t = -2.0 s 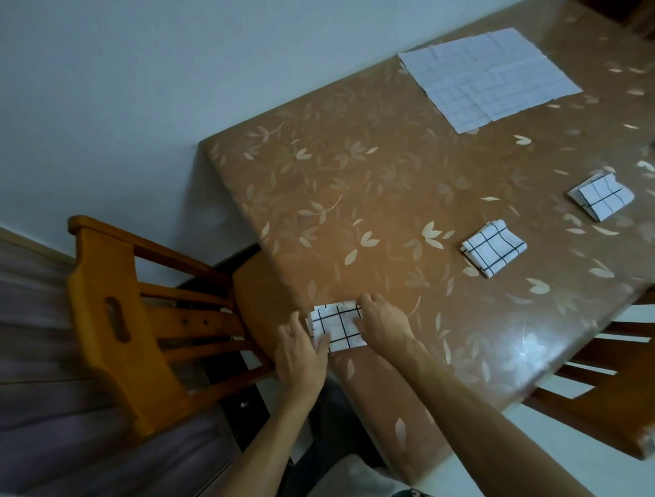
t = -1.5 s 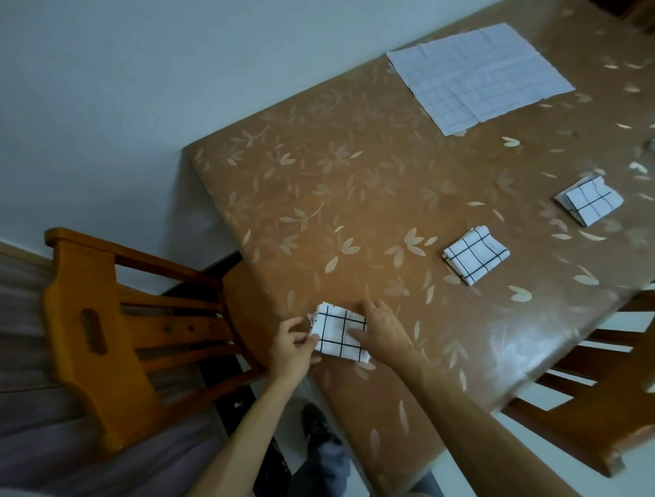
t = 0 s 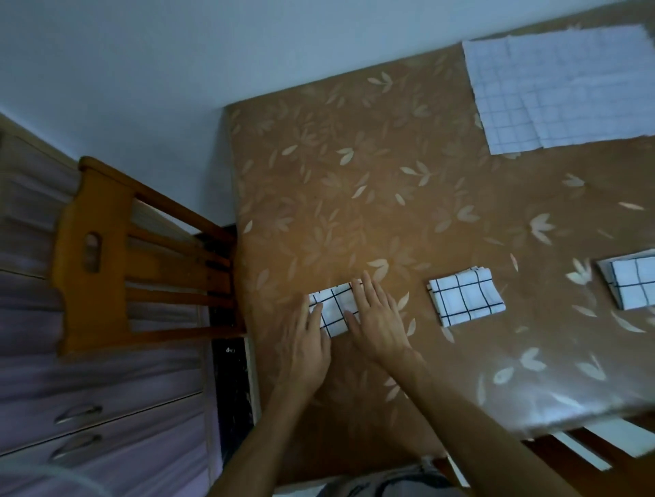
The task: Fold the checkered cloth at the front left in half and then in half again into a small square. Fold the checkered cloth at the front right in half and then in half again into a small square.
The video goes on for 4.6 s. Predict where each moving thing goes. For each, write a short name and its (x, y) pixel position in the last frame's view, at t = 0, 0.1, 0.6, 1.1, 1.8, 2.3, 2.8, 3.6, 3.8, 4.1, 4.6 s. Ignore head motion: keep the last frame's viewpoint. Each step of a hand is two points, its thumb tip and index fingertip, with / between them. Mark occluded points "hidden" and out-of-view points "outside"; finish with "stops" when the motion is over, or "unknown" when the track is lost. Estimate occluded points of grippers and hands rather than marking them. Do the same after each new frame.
left hand: (322, 330)/(319, 306) (319, 336)/(317, 312) (327, 450)/(326, 424) outside outside outside outside outside outside outside outside
right hand: (349, 310)/(357, 281) (359, 315)/(359, 296) (425, 430)/(417, 400) outside outside outside outside outside outside outside outside

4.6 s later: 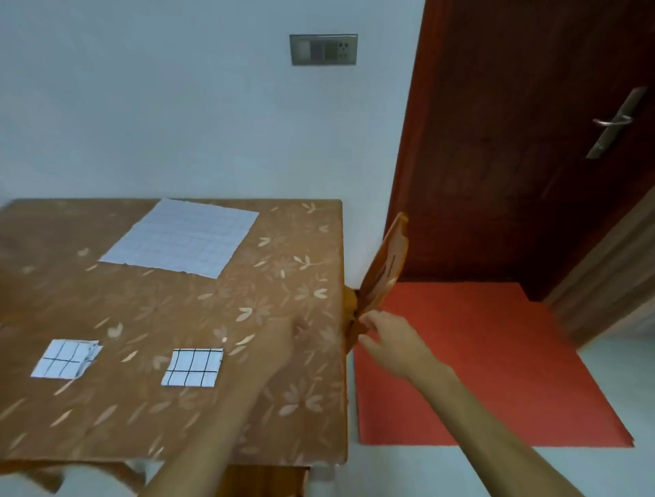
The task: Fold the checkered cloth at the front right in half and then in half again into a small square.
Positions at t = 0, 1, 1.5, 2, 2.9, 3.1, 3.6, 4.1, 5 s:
white checkered cloth: (184, 237) (184, 237) (184, 237) (192, 240) (276, 246) (290, 243) (303, 261) (299, 283) (298, 277)
left hand: (305, 334)/(306, 329) (294, 254)/(288, 257) (234, 250)/(239, 262) (216, 275)/(213, 282) (290, 281)/(288, 271) (303, 286)/(305, 273) (274, 292)/(277, 285) (244, 312)/(240, 312) (306, 281)/(285, 278)
right hand: (363, 333)/(362, 324) (342, 231)/(338, 232) (271, 213)/(274, 217) (246, 221)/(252, 215) (332, 219)/(318, 216) (341, 213)/(341, 211) (324, 209)/(322, 209) (295, 236)/(303, 237) (314, 269)/(301, 261)

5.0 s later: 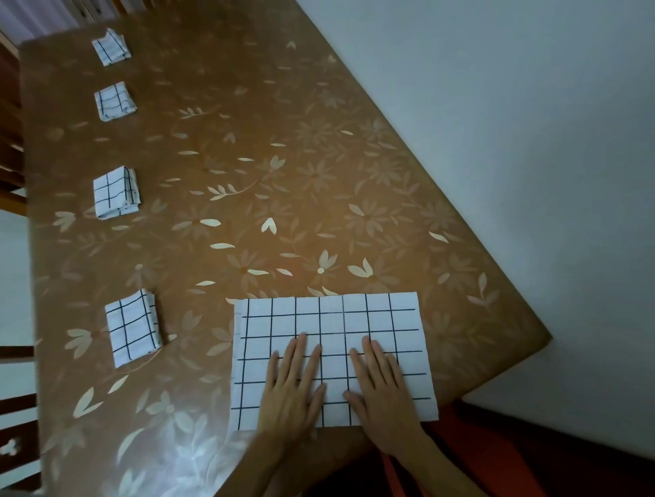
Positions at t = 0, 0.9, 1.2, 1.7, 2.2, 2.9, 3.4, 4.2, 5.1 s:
white checkered cloth: (331, 361) (331, 373) (332, 373) (326, 457) (273, 438) (271, 410) (270, 411) (268, 416) (290, 460)
left hand: (322, 385)/(313, 346) (379, 445)/(379, 404) (372, 457)/(374, 420) (347, 486)/outside (246, 477)/(243, 462) (259, 484)/(256, 439) (256, 468)/(248, 425) (256, 467)/(248, 427) (254, 450)/(258, 416)
right hand: (347, 390)/(357, 352) (422, 426)/(425, 417) (422, 424)/(442, 408) outside/(411, 448) (355, 455)/(357, 408) (296, 451)/(283, 409) (264, 428)/(263, 387) (306, 473)/(290, 457) (331, 415)/(321, 414)

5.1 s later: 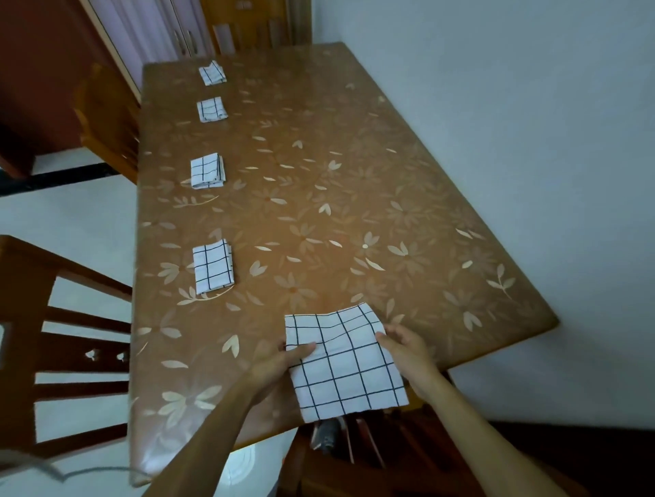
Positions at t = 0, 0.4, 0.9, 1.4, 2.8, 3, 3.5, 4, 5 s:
white checkered cloth: (343, 362) (338, 354) (338, 361) (344, 365) (356, 339) (358, 338) (353, 347) (341, 354) (346, 338)
left hand: (319, 346)/(315, 335) (306, 361)/(304, 343) (297, 335)/(308, 338) (332, 361)/(334, 358) (333, 333)/(336, 333) (331, 334)/(338, 330) (333, 334)/(336, 326) (337, 368)/(336, 342) (315, 315)/(326, 329)
right hand: (378, 333)/(370, 331) (372, 349)/(366, 339) (378, 329)/(366, 328) (360, 330)/(353, 318) (378, 341)/(373, 328) (384, 341)/(376, 333) (372, 338)/(375, 322) (346, 348)/(346, 322) (354, 318)/(358, 318)

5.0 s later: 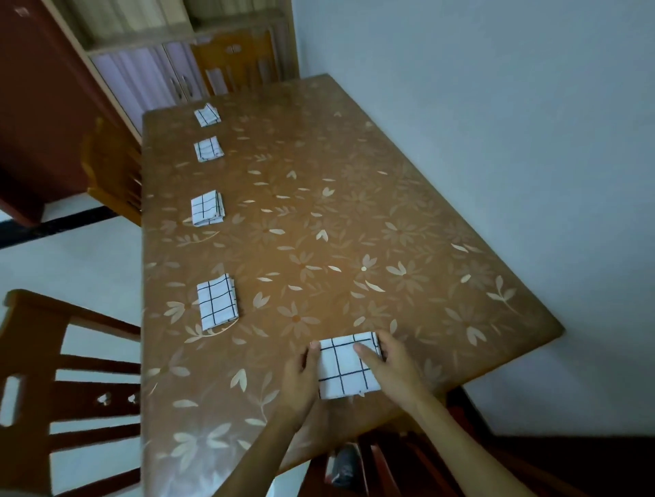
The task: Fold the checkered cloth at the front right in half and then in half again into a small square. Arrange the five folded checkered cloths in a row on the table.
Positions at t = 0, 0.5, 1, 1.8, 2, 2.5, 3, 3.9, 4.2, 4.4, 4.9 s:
white checkered cloth: (349, 365) hidden hidden outside outside outside outside (146, 173) (145, 206) (168, 211) (216, 254)

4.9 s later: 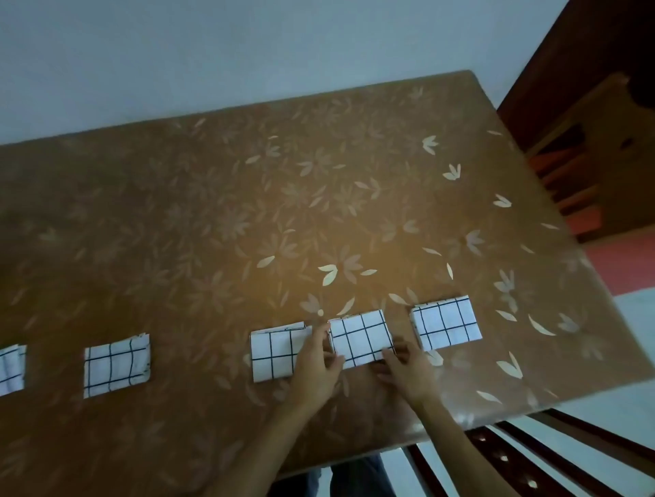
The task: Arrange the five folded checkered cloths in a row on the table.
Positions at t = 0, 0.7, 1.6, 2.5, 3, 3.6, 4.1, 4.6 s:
white checkered cloth: (117, 365) (117, 365) (117, 365) (117, 365) (113, 366) (187, 371) (189, 371) (175, 376)
left hand: (343, 355)/(333, 323) (367, 367)/(356, 337) (303, 359)/(294, 338) (247, 380)/(240, 364) (101, 394)/(92, 382) (165, 400)/(172, 382) (188, 411)/(190, 382) (44, 401)/(32, 389)
right hand: (384, 349)/(388, 348) (443, 325)/(460, 311) (382, 326)/(379, 308) (293, 366)/(289, 348) (149, 394)/(148, 369) (208, 396)/(218, 371) (182, 403)/(203, 367) (89, 392)/(93, 364)

